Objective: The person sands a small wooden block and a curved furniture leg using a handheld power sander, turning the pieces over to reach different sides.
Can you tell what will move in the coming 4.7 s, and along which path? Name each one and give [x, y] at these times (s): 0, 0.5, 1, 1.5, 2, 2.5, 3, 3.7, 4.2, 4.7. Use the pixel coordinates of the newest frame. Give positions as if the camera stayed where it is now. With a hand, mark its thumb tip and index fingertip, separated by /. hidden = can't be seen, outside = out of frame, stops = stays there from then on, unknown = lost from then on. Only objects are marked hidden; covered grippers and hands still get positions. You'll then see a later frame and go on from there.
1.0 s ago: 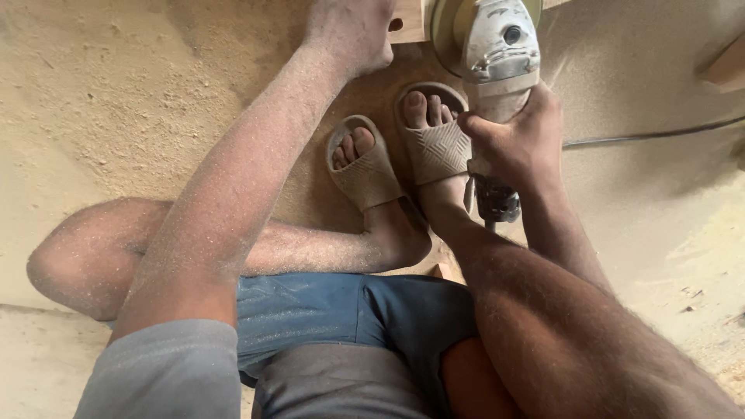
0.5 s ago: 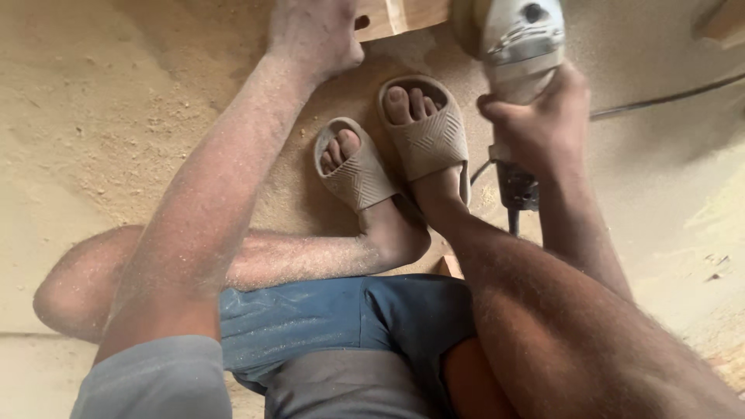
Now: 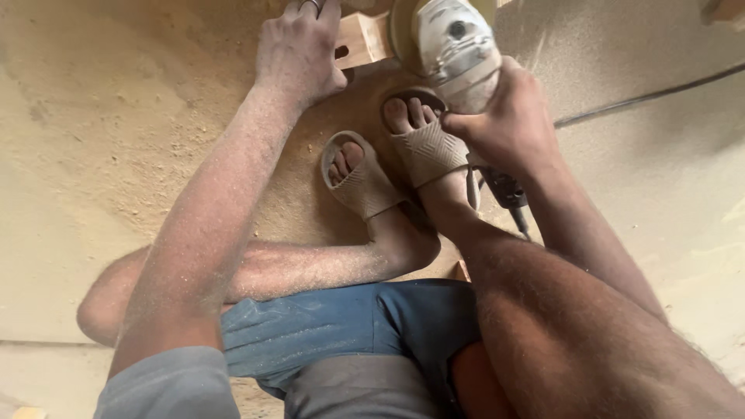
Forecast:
white corded power sander with yellow disc: [468, 79] [487, 75] [583, 56] [480, 70] [576, 56] [565, 82] [486, 85] [518, 82] [472, 74] [624, 66]
curved wooden furniture leg with slots: [382, 35] [400, 27] [442, 3] outside [453, 2] [455, 5] [397, 31] [424, 17] outside [457, 2]
left hand: [316, 53]/[325, 12] [323, 55]/[323, 20] stops
right hand: [459, 118]/[483, 78] [468, 113]/[488, 84] [537, 86]/[562, 63] [469, 117]/[491, 87] [532, 87]/[556, 69] [529, 118]/[549, 99] [459, 128]/[480, 97] [497, 124]/[518, 96] [471, 119]/[492, 90] [588, 86]/[609, 74]

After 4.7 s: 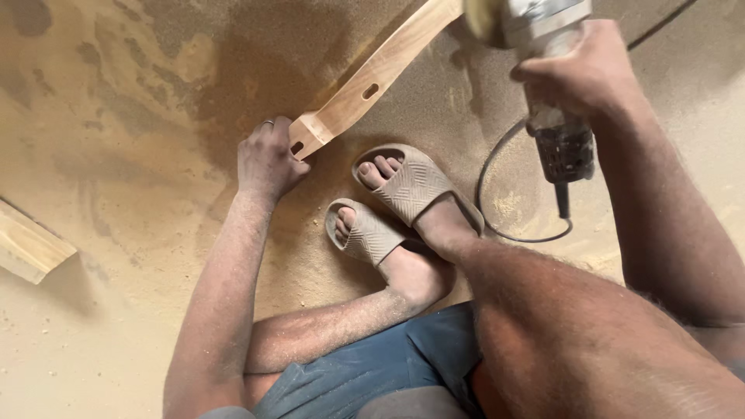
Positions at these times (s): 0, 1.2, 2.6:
white corded power sander with yellow disc: [551, 49] [555, 63] [539, 68]
curved wooden furniture leg with slots: [387, 64] [378, 73] [382, 81]
right hand: [520, 83]/[545, 59] [525, 88]/[539, 70] [513, 101]/[524, 79]

